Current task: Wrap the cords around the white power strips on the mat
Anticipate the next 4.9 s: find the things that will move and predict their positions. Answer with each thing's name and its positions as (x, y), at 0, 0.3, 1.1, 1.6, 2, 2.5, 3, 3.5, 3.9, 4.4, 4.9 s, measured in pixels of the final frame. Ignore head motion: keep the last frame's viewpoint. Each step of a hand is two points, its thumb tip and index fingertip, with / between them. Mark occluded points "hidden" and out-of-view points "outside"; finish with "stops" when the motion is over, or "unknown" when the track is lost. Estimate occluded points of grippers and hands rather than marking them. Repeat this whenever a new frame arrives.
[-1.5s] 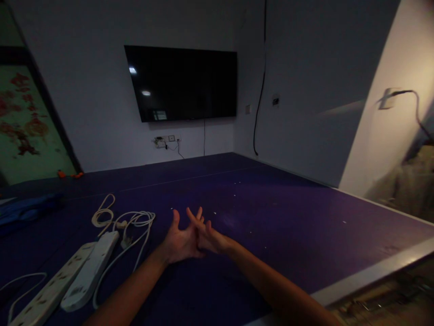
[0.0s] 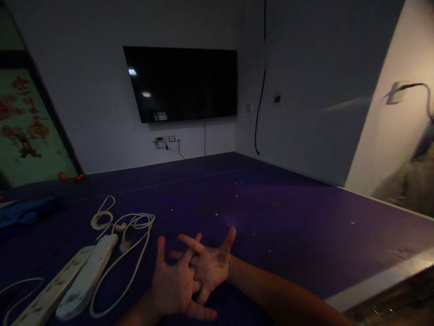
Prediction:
left hand: (170, 261)/(208, 269) (158, 260)/(199, 252) (165, 234)/(195, 231) (189, 245)/(176, 266) (193, 252)/(185, 272) (192, 253)/(186, 274) (191, 254)/(185, 275) (191, 254)/(190, 275) (181, 244)/(179, 255) (143, 233)/(132, 228) (152, 227)/(146, 226)
right hand: (228, 237)/(175, 242) (219, 244)/(168, 254) (211, 218)/(182, 227) (215, 209)/(221, 224) (220, 210)/(224, 227) (216, 213)/(221, 229) (213, 217)/(219, 229) (206, 228)/(212, 243) (204, 228)/(210, 240) (207, 227)/(211, 236) (206, 230)/(209, 239)

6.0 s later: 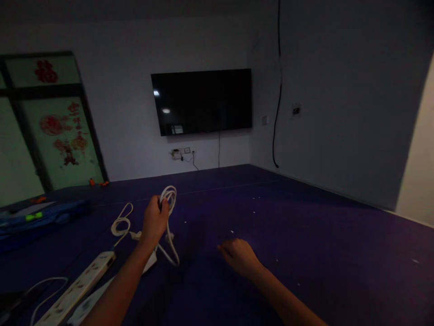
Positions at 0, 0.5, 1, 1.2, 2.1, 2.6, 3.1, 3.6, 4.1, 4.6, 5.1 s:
white power strip with blue sockets and cord: (112, 288) (144, 287) (151, 285) (148, 288) (155, 262) (149, 265) (149, 265) (150, 266) (154, 265) stops
left hand: (167, 200)/(167, 205) (206, 201)/(207, 204) (219, 209)/(216, 202) (212, 248)/(207, 218) (203, 244)/(197, 227) (198, 247)/(186, 226) (194, 242)/(188, 231) (205, 251)/(204, 236) (201, 247)/(205, 235) (195, 244)/(185, 227) (202, 247)/(177, 233)
right hand: (220, 246)/(224, 257) (225, 254)/(216, 227) (229, 229)/(220, 229) (239, 221)/(231, 221) (236, 226)/(228, 223) (217, 257)/(210, 255) (208, 278)/(203, 265) (207, 254)/(211, 264) (206, 258)/(211, 262) (214, 274)/(208, 254) (214, 259)/(212, 255)

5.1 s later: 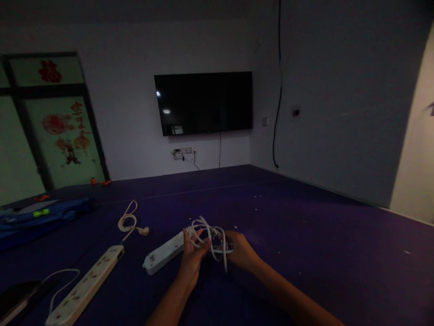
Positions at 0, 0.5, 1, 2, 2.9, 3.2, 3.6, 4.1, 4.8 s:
white power strip with blue sockets and cord: (170, 250) (170, 250) (170, 250) (168, 253) (170, 250) (171, 250) (172, 250) (175, 249) (173, 240)
left hand: (209, 239)/(184, 228) (217, 245)/(211, 233) (214, 243)/(203, 229) (194, 242)/(190, 235) (197, 247)/(199, 228) (210, 252)/(209, 242) (225, 273)/(231, 263) (190, 235)/(196, 215) (182, 238)/(188, 220)
right hand: (220, 251)/(218, 247) (218, 254)/(211, 241) (222, 241)/(211, 248) (239, 223)/(238, 216) (208, 277)/(212, 283) (225, 236)/(226, 231) (230, 241)/(217, 232) (271, 187)/(266, 192) (264, 188)/(259, 192)

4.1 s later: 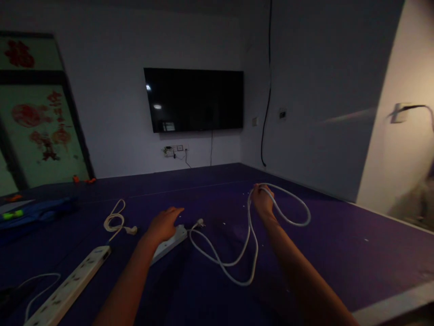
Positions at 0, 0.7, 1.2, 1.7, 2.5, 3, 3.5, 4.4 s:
white power strip with blue sockets and cord: (163, 246) (162, 237) (159, 211) (154, 200) (119, 197) (100, 198) (134, 203) (184, 211)
left hand: (179, 233)/(185, 212) (171, 235)/(177, 217) (169, 204)/(165, 189) (163, 186)/(151, 177) (126, 181)/(110, 183) (101, 188)/(84, 191) unknown
right hand: (256, 185)/(252, 190) (251, 186)/(246, 189) (223, 195)/(225, 198) (200, 204)/(202, 208) (241, 182)/(241, 181) (261, 190)/(263, 191) (260, 182)/(259, 181) (216, 176)/(213, 179)

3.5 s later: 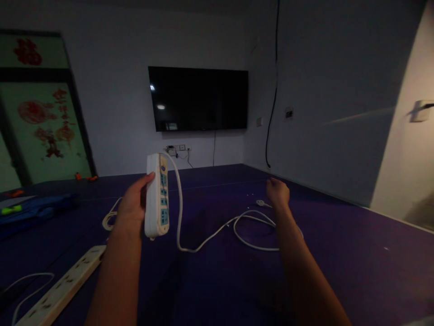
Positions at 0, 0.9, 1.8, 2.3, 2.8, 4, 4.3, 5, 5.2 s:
white power strip with blue sockets and cord: (132, 200) (187, 210) (224, 204) (220, 198) (211, 199) (166, 178) (169, 174) (194, 192) (197, 196)
right hand: (267, 182)/(267, 181) (222, 173)/(218, 177) (238, 162)/(232, 165) (232, 165)/(226, 167) (233, 164)/(225, 165) (197, 200)/(188, 187) (204, 198)/(191, 192) (219, 179)/(213, 179) (222, 178)/(217, 178)

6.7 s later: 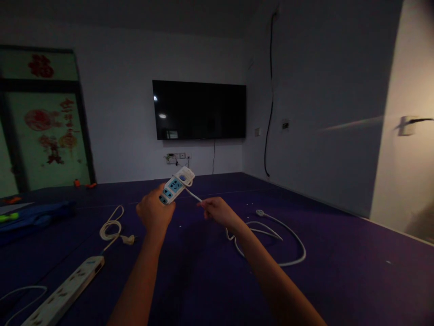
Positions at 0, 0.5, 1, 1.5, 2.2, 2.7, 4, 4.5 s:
white power strip with blue sockets and cord: (174, 187) (188, 200) (197, 212) (207, 224) (213, 223) (205, 195) (191, 194) (187, 190)
left hand: (172, 201)/(168, 186) (179, 209)/(190, 193) (187, 217)/(203, 206) (193, 229)/(213, 217) (207, 239)/(216, 215) (205, 218)/(202, 192) (196, 201)/(187, 189) (192, 201)/(181, 189)
right hand: (200, 204)/(197, 211) (209, 205)/(207, 205) (213, 214)/(213, 209) (220, 223)/(223, 217) (223, 199)/(223, 208) (215, 193)/(213, 198) (218, 190)/(215, 193) (206, 199)/(206, 203)

